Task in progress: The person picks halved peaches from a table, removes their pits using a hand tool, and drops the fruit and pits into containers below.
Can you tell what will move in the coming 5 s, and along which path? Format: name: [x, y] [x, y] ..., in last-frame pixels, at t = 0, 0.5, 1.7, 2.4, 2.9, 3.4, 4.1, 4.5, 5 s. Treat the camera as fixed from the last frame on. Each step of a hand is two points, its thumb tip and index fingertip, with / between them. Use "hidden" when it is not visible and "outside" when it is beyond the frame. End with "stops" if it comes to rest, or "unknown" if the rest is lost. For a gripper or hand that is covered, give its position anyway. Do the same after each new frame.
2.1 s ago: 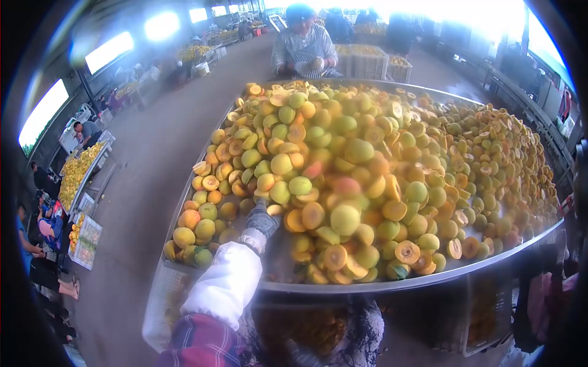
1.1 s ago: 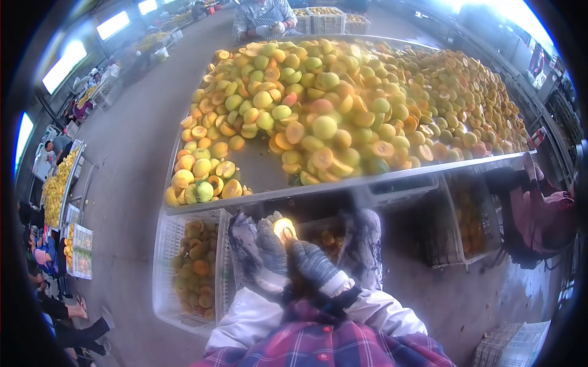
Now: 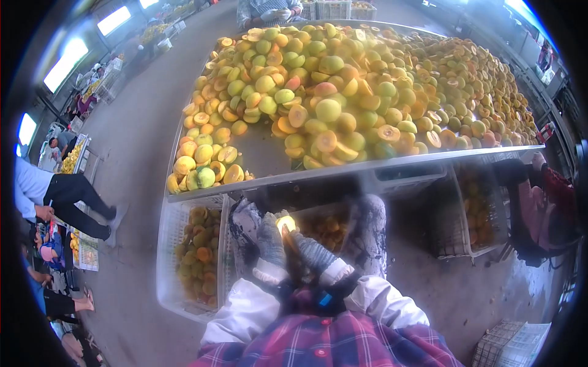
metal pitting tool: [287, 234] [291, 242] [311, 243] [307, 241] [293, 243] [308, 271] [297, 248] [284, 247] [290, 224]
yellow peach half: [286, 225] [289, 235] [317, 231] [311, 232] [292, 232] [190, 236] hidden hidden hidden
yellow peach half: hidden hidden hidden hidden hidden hidden hidden [271, 195] [278, 219]
left hand: [272, 219]/[276, 214] [277, 226]/[285, 222] [317, 229]/[318, 220] [310, 214]/[314, 215] [274, 207]/[296, 217] [192, 228]/[189, 225] [287, 136]/[280, 122] [257, 174]/[276, 175] [276, 204]/[275, 200]
right hand: [289, 247]/[286, 244] [291, 260]/[287, 250] [315, 248]/[305, 252] [311, 253]/[303, 248] [298, 245]/[289, 244] [306, 272]/[308, 277] [301, 254]/[298, 250] [299, 248]/[285, 248] [293, 247]/[289, 232]

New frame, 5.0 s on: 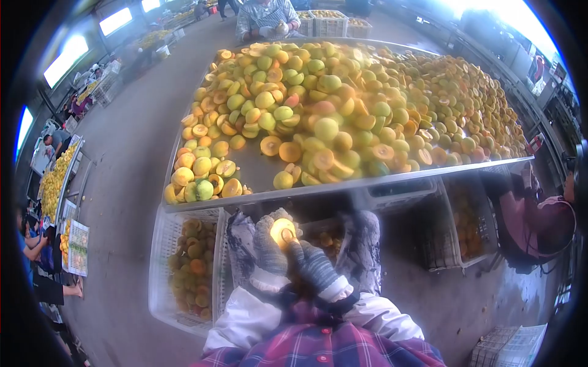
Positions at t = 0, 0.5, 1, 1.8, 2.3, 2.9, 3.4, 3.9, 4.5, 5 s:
metal pitting tool: [289, 238] [302, 250] [286, 269] [300, 244] [289, 231] [298, 239] [319, 228] [309, 254] [306, 250] [319, 263]
yellow peach half: [282, 232] [297, 243] [249, 231] hidden hidden hidden hidden hidden hidden hidden
yellow peach half: [283, 181] [283, 181] [283, 181] [271, 193] [288, 225] [296, 234] [296, 245] [293, 239] [301, 244] [315, 258]
left hand: [281, 218]/[279, 214] [281, 214]/[297, 224] [247, 219]/[244, 221] [255, 174]/[274, 176] [292, 215]/[288, 210] [278, 218]/[282, 217] [291, 222]/[299, 225] [277, 214]/[298, 226] [291, 234]/[290, 231] [314, 231]/[320, 241]
right hand: [292, 260]/[289, 245] [306, 254]/[299, 257] [293, 272]/[284, 271] [308, 247]/[301, 247] [291, 249]/[287, 244] [304, 245]/[294, 254] [317, 245]/[310, 228] [305, 261]/[297, 260] [300, 278]/[306, 254] [318, 288]/[315, 267]

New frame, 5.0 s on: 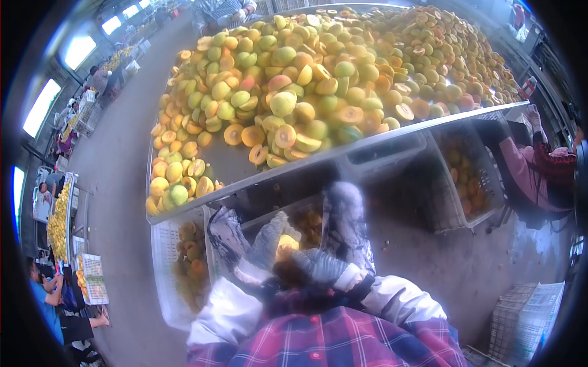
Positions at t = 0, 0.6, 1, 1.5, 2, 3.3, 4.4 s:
metal pitting tool: [289, 251] [281, 256] [276, 258] hidden hidden [258, 222] [279, 242]
yellow peach half: [288, 245] [281, 240] [272, 255] [276, 261] hidden hidden hidden
yellow peach half: [253, 136] [253, 136] [253, 136] [253, 136] [253, 136] [238, 222] [278, 231]
left hand: [280, 217]/[291, 226] [273, 223]/[269, 212] [250, 231]/[274, 231] [249, 226]/[277, 245] [171, 248]/[167, 248] [235, 219]/[232, 208] [272, 205]/[280, 214]
right hand: [290, 279]/[287, 256] [288, 269]/[272, 254] [271, 274]/[272, 262] [274, 273]/[271, 281] [270, 275]/[266, 280] [267, 243]/[260, 227] [278, 251]/[276, 253]

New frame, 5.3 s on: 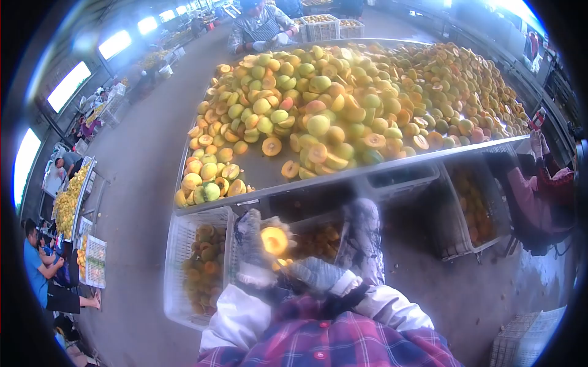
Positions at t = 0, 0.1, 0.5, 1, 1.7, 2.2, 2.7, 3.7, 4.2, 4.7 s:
metal pitting tool: [284, 264] [298, 268] [299, 258] [310, 240] [300, 240] [302, 238] [299, 227] [316, 252] [292, 258] [297, 252]
yellow peach half: [274, 240] [239, 245] hidden hidden hidden hidden hidden hidden hidden hidden
yellow peach half: [290, 169] [290, 169] [290, 169] [277, 170] [287, 232] [297, 235] [299, 223] [309, 246] [280, 226] hidden
left hand: [254, 213]/[267, 221] [229, 231]/[228, 230] [275, 170]/[264, 156] [284, 165]/[280, 155] [280, 219]/[289, 215] [298, 227]/[297, 222] [297, 214]/[304, 214] [291, 212]/[308, 224] [262, 203]/[285, 220] [260, 145]/[248, 144]
right hand: [290, 274]/[283, 266] [298, 275]/[293, 271] [301, 258]/[301, 262] [310, 242]/[305, 243] [301, 248]/[301, 240] [304, 239]/[302, 241] [303, 240]/[298, 235] [309, 255]/[298, 266] [301, 255]/[290, 261] [298, 255]/[291, 259]

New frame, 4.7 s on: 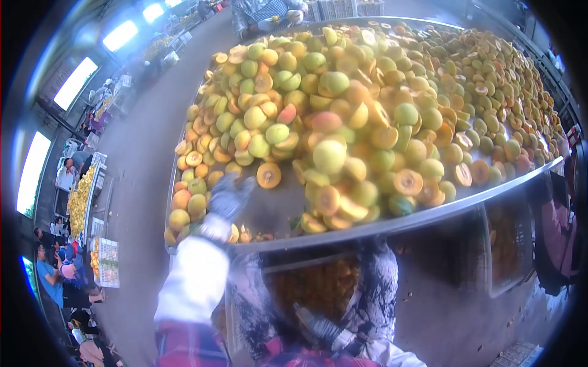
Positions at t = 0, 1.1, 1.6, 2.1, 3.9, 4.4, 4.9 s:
metal pitting tool: [299, 308] [286, 305] [296, 311] [303, 301] [306, 316] [298, 321] [289, 336]
yellow peach half: [268, 175] [272, 315] [288, 316] [302, 301] [309, 308] [299, 312] [223, 334]
left hand: [250, 182]/[237, 177] [265, 301]/[262, 286] [285, 305]/[283, 293] [289, 289]/[285, 277] [305, 279]/[320, 294] [291, 283]/[312, 297] [193, 309]/[222, 303]
right hand: [298, 315]/[291, 314] [288, 322]/[291, 301] [296, 322]/[296, 321] [307, 311]/[304, 309] [318, 312]/[302, 314] [292, 337]/[284, 318] [291, 352]/[290, 338]

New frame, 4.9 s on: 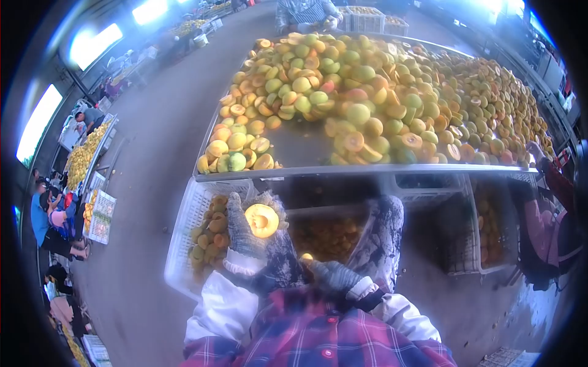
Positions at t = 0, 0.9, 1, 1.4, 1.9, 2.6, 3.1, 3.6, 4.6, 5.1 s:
metal pitting tool: [307, 260] [313, 264] [324, 264] [319, 247] [324, 218] [315, 205] [332, 225] [321, 253] [322, 209] [321, 203]
yellow peach half: [273, 122] [273, 122] [273, 122] [275, 121] [288, 146] [312, 203] [329, 223] hidden hidden hidden
yellow peach half: [255, 128] [255, 128] [255, 128] [255, 128] [255, 128] [255, 128] [255, 128] [255, 128] [297, 156] [320, 194]
peach pit: [307, 258] [306, 258] [318, 236] hidden hidden hidden hidden hidden hidden hidden
left hand: [237, 192]/[267, 192] [253, 209]/[265, 207] [231, 210]/[231, 206] [281, 118]/[270, 108] [282, 123]/[293, 128] [312, 186]/[313, 185] [333, 205]/[338, 196] [276, 203]/[272, 205] [284, 138]/[299, 140] [307, 176]/[318, 179]
right hand: [308, 275]/[306, 265] [321, 270]/[320, 268] [322, 263]/[326, 269] [317, 242]/[320, 250] [327, 221]/[323, 223] [317, 212]/[311, 214] [339, 222]/[327, 226] [320, 261]/[314, 253] [327, 211]/[318, 215] [323, 209]/[312, 216]

